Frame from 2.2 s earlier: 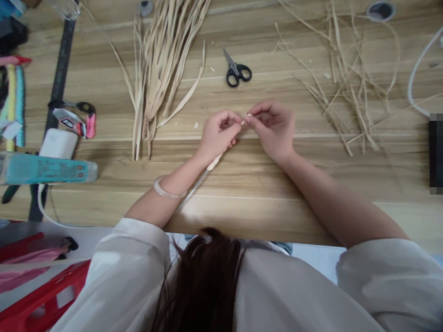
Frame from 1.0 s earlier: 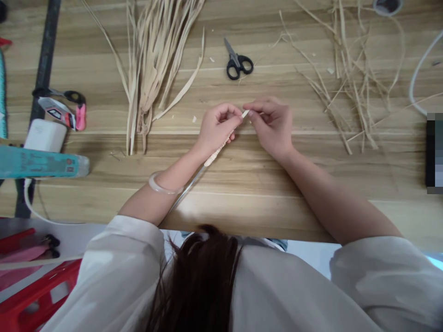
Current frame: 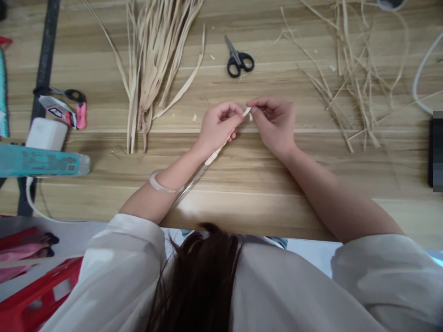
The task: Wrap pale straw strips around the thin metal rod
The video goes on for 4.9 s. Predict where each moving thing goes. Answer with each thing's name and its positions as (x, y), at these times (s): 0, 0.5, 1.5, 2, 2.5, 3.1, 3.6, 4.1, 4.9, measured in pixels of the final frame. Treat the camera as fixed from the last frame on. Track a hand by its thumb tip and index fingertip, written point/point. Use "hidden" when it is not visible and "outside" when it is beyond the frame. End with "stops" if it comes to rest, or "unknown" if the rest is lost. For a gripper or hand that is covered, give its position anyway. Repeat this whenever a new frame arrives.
left hand: (247, 114)/(242, 118) (247, 114)/(243, 118) (245, 115)/(248, 113) (246, 114)/(247, 113) (248, 113)/(243, 117) (248, 113)/(243, 113) (244, 111)/(242, 113) (240, 110)/(241, 112) (237, 103)/(240, 107)
right hand: (247, 108)/(245, 108) (244, 109)/(243, 113) (246, 108)/(245, 107) (244, 109)/(245, 112) (241, 115)/(241, 115) (239, 114)/(243, 118) (243, 110)/(245, 117) (244, 110)/(246, 118) (240, 115)/(244, 122)

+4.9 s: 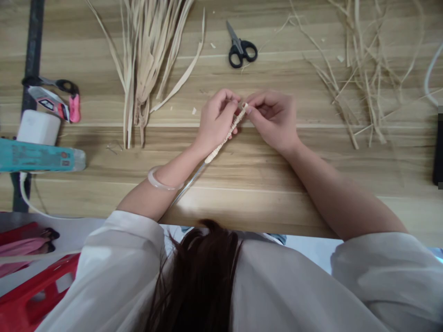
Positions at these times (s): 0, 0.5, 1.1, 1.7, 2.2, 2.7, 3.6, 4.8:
left hand: (238, 95)/(242, 100) (235, 96)/(239, 100) (237, 99)/(240, 101) (246, 98)/(246, 122) (248, 103)/(242, 124) (253, 114)/(242, 111) (247, 114)/(240, 116) (245, 98)/(242, 110)
right hand: (242, 108)/(246, 116) (241, 114)/(244, 119) (240, 117)/(242, 122) (255, 100)/(254, 107) (255, 102)/(253, 108) stops

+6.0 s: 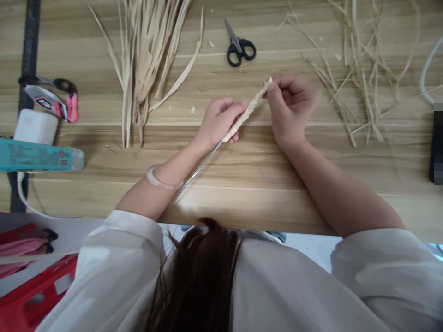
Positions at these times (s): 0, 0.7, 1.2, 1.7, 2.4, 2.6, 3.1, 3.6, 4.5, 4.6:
thin metal rod wrapped with pale straw: (226, 139) (227, 141) (224, 143) (222, 144) (218, 146) stops
left hand: (249, 100)/(241, 117) (257, 102)/(244, 124) (253, 91)/(246, 121) (250, 98)/(249, 115) (253, 83)/(248, 119) (253, 84)/(245, 117) (254, 94)/(250, 116) (251, 90)/(248, 118) (252, 92)/(249, 114) (252, 93)/(249, 114)
right hand: (270, 85)/(266, 94) (272, 83)/(269, 93) (267, 88)/(264, 97) (263, 90)/(260, 99) (259, 96)/(257, 101) (259, 92)/(258, 100) (260, 85)/(262, 98) (259, 88)/(258, 104) (259, 89)/(263, 102) (259, 90)/(263, 101)

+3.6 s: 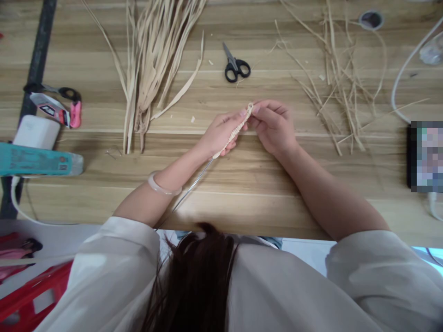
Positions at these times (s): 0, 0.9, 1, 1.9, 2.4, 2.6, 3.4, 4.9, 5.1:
left hand: (247, 105)/(244, 129) (247, 106)/(245, 125) (248, 107)/(246, 125) (249, 104)/(243, 125) (248, 105)/(245, 124) (248, 105)/(245, 125) (246, 106)/(242, 124) (240, 103)/(239, 122) (238, 101)/(243, 119)
right hand: (253, 103)/(253, 116) (254, 104)/(258, 115) (254, 105)/(258, 114) (247, 111)/(250, 107) (248, 106)/(248, 108) (246, 108)/(246, 110) (247, 109)/(245, 109) (246, 114)/(243, 113) (246, 113)/(244, 113)

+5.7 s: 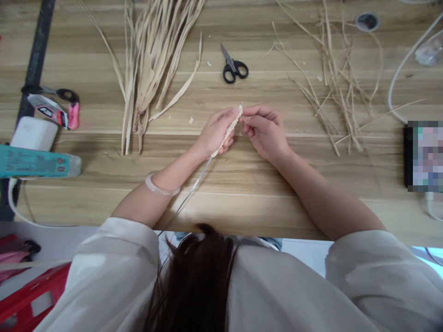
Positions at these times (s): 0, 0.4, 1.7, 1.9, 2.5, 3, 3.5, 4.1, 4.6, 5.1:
left hand: (240, 97)/(243, 121) (243, 101)/(243, 125) (240, 105)/(241, 121) (238, 106)/(241, 122) (237, 106)/(240, 120) (232, 101)/(244, 117) (232, 105)/(240, 125) (235, 102)/(238, 128) (239, 103)/(235, 128) (234, 105)/(237, 126)
right hand: (241, 115)/(245, 117) (241, 115)/(243, 117) (243, 113)/(245, 107) (244, 111)/(245, 111) (243, 112)/(244, 109) (242, 114)/(243, 113) stops

